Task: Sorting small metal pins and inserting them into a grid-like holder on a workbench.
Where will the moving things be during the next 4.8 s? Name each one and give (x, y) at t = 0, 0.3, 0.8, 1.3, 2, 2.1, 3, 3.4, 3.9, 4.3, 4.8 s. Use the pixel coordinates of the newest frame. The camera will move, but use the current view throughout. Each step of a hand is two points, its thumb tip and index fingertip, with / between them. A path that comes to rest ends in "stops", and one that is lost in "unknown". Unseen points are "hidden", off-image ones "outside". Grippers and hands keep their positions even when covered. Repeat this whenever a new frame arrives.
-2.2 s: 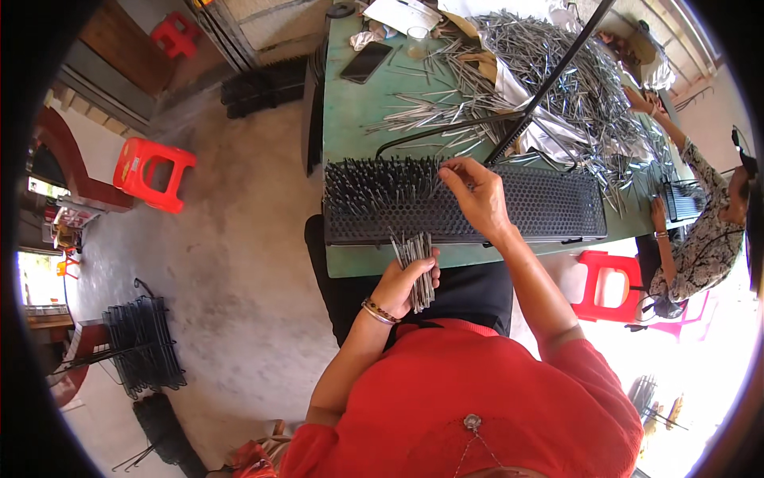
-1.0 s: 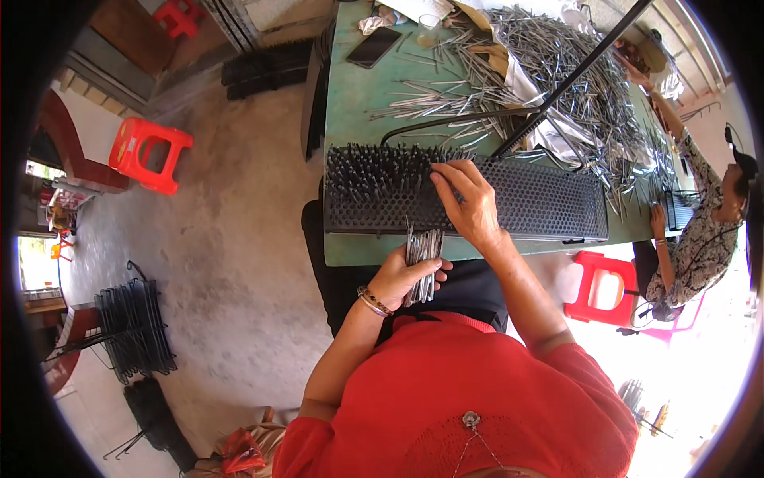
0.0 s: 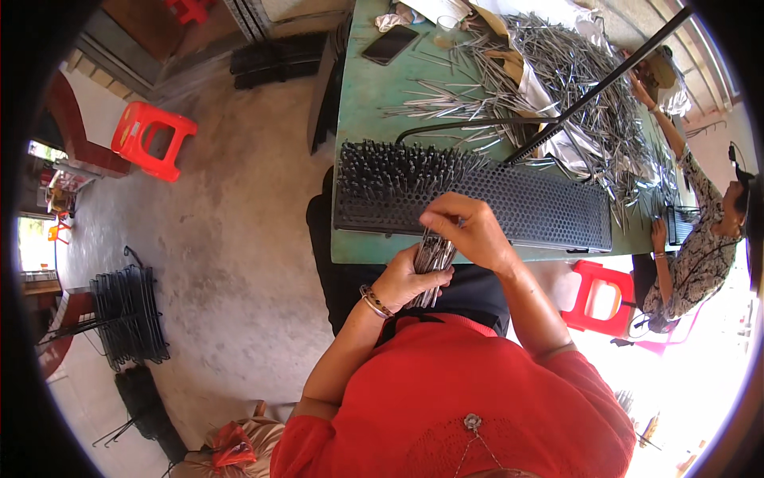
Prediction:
bundle of metal pins: (431, 265) (424, 263) (418, 265) (405, 263) (404, 263) (407, 262) (407, 265) (407, 265) (389, 264) (383, 269) (380, 268)
few thin metal pins: hidden hidden hidden hidden hidden hidden hidden hidden (411, 230) (352, 190) (345, 190)
left hand: (448, 274)/(447, 258) (438, 260)/(442, 254) (431, 265)/(435, 255) (419, 261)/(421, 253) (418, 257)/(421, 247) (422, 257)/(425, 246) (421, 259)/(424, 251) (420, 260)/(423, 252) (404, 255)/(407, 247) (397, 260)/(400, 253) (391, 261)/(396, 250)
right hand: (428, 222)/(426, 219) (440, 172)/(438, 161) (421, 182)/(420, 164) (418, 188)/(414, 169) (446, 181)/(443, 174) (445, 175)/(446, 165) (433, 189)/(434, 176) (427, 198)/(420, 182) (414, 208)/(412, 201) (360, 181)/(359, 171) (354, 180)/(354, 168)

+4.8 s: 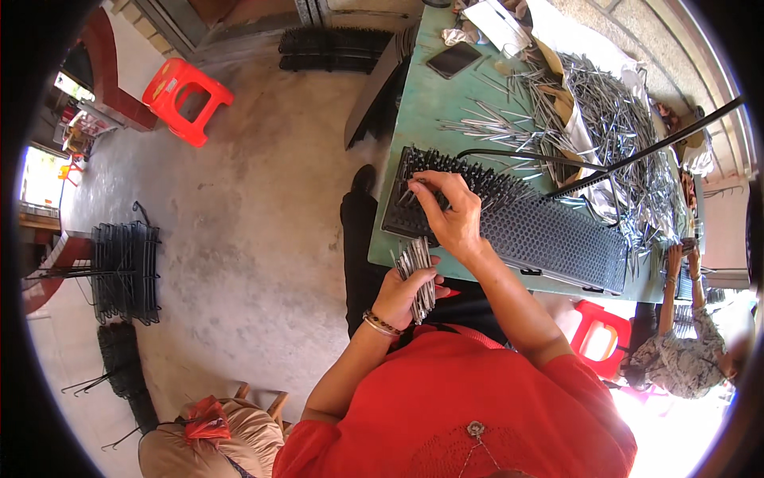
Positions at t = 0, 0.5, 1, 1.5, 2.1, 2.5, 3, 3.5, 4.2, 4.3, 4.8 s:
few thin metal pins: hidden hidden hidden (420, 241) (434, 201) (425, 194) (426, 195) (419, 196) hidden hidden hidden
left hand: (431, 271)/(437, 261) (430, 271)/(433, 260) (431, 272)/(434, 261) (431, 265)/(435, 253) (420, 260)/(421, 255) (426, 266)/(430, 261) stops
right hand: (417, 187)/(420, 175) (408, 193)/(411, 179) (403, 206)/(393, 189) (426, 244)/(428, 235) (440, 192)/(440, 181) (432, 189)/(435, 172) (433, 197)/(439, 182) (428, 198)/(428, 183) (425, 204)/(420, 189) stops

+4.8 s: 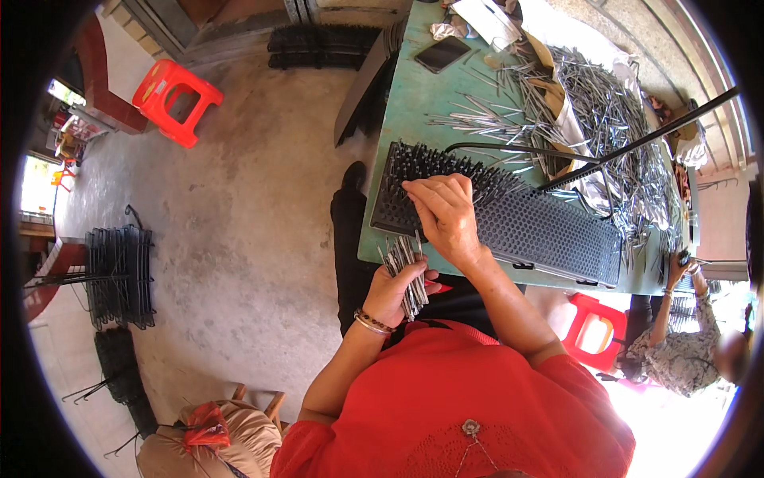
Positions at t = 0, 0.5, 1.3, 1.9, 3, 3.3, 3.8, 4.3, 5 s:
few thin metal pins: hidden hidden (438, 242) (428, 197) (431, 198) hidden hidden hidden hidden
few thin metal pins: hidden hidden hidden hidden hidden (436, 248) (445, 202) (441, 206) (438, 203)
left hand: (420, 264)/(424, 259) (421, 264)/(426, 257) (432, 260)/(439, 253) (424, 263)/(430, 259) (425, 269)/(430, 258) (432, 265)/(438, 256) (427, 263)/(431, 257) stops
right hand: (418, 197)/(413, 185) (426, 213)/(427, 198) (439, 230)/(440, 227) (437, 187)/(441, 177) (434, 214)/(433, 194) (432, 238)/(432, 233) (457, 189)/(462, 179) (454, 198)/(460, 185) (444, 211)/(446, 194)

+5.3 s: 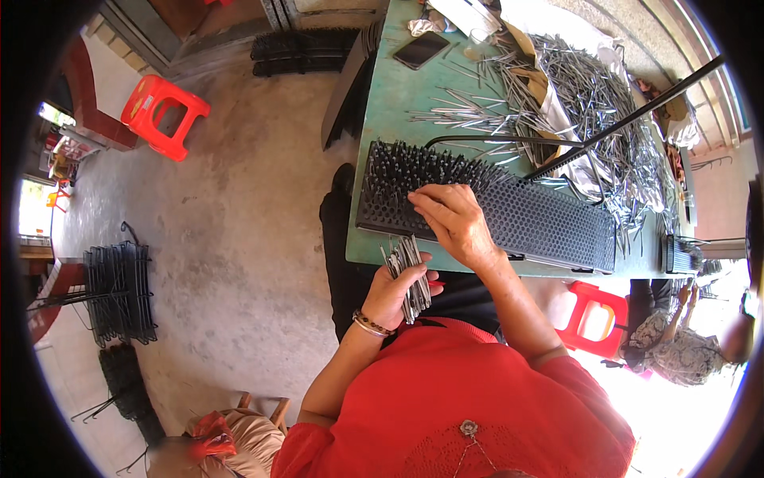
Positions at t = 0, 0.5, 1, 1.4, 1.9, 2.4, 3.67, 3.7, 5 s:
bundle of metal pins: (409, 277) (401, 275) (393, 277) (378, 280) (383, 280) (384, 282) (390, 280) (390, 280) hidden
few thin metal pins: hidden hidden (412, 263) (383, 199) (376, 195) (370, 197) hidden hidden hidden
left hand: (421, 265)/(426, 257) (413, 265)/(419, 256) (405, 267)/(412, 256) (389, 264)/(394, 257) (394, 271)/(400, 257) stops
right hand: (423, 213)/(419, 197) (424, 207)/(417, 191) (403, 243)/(405, 242) (392, 187)/(397, 175) (384, 183)/(392, 171) (375, 194)/(379, 182) (390, 244)/(391, 234) (391, 244)/(392, 236) (390, 208)/(389, 192)

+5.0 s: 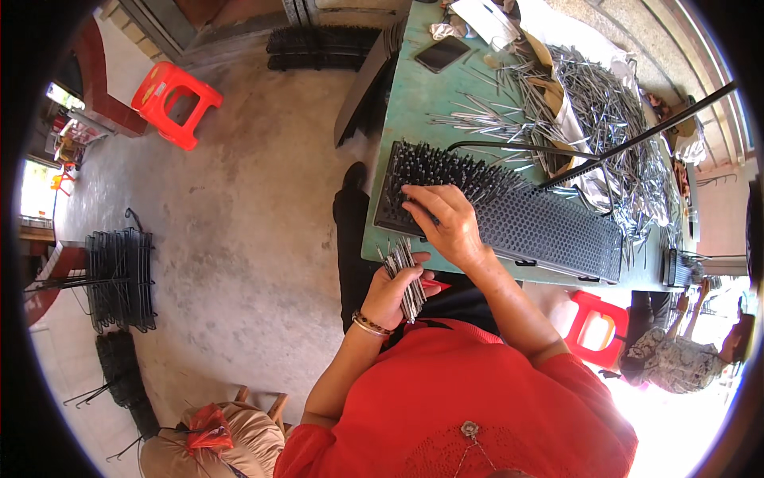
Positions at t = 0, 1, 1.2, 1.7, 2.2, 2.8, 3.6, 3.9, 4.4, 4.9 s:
bundle of metal pins: hidden (410, 278) (410, 278) (400, 277) (392, 277) (401, 280) (406, 279) (401, 278) (391, 278) (397, 281)
few thin metal pins: hidden hidden hidden (419, 254) (398, 198) (391, 199) hidden hidden hidden hidden
few thin metal pins: hidden hidden hidden hidden hidden hidden (422, 271) (423, 254) (414, 236) (400, 206)
right hand: (411, 208)/(413, 192) (429, 196)/(427, 184) (420, 208)/(418, 196) (411, 238)/(412, 233) (407, 189)/(411, 173) (402, 205)/(397, 189) (409, 239)/(408, 231) (421, 223)/(417, 221) (417, 214)/(413, 207) (405, 191)/(404, 181)

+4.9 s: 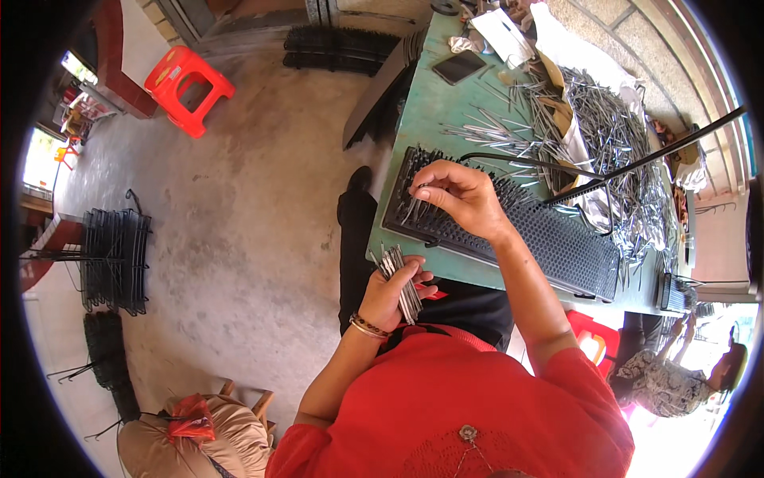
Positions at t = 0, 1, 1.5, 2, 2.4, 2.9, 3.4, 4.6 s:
bundle of metal pins: (400, 283) (400, 282) (400, 282) (402, 284) (409, 285) (412, 286) (413, 286) (420, 282)
left hand: (413, 264)/(421, 260) (414, 266)/(419, 259) (413, 266)/(420, 259) (415, 267)/(422, 260) (425, 273)/(435, 263) (428, 273)/(437, 264) (430, 274)/(439, 265) (436, 271)/(443, 264)
right hand: (419, 194)/(418, 185) (432, 194)/(430, 187) (432, 194)/(431, 189) (422, 214)/(417, 204) (420, 212)/(420, 200) (424, 200)/(425, 191) (429, 209)/(424, 194) (464, 192)/(465, 185)

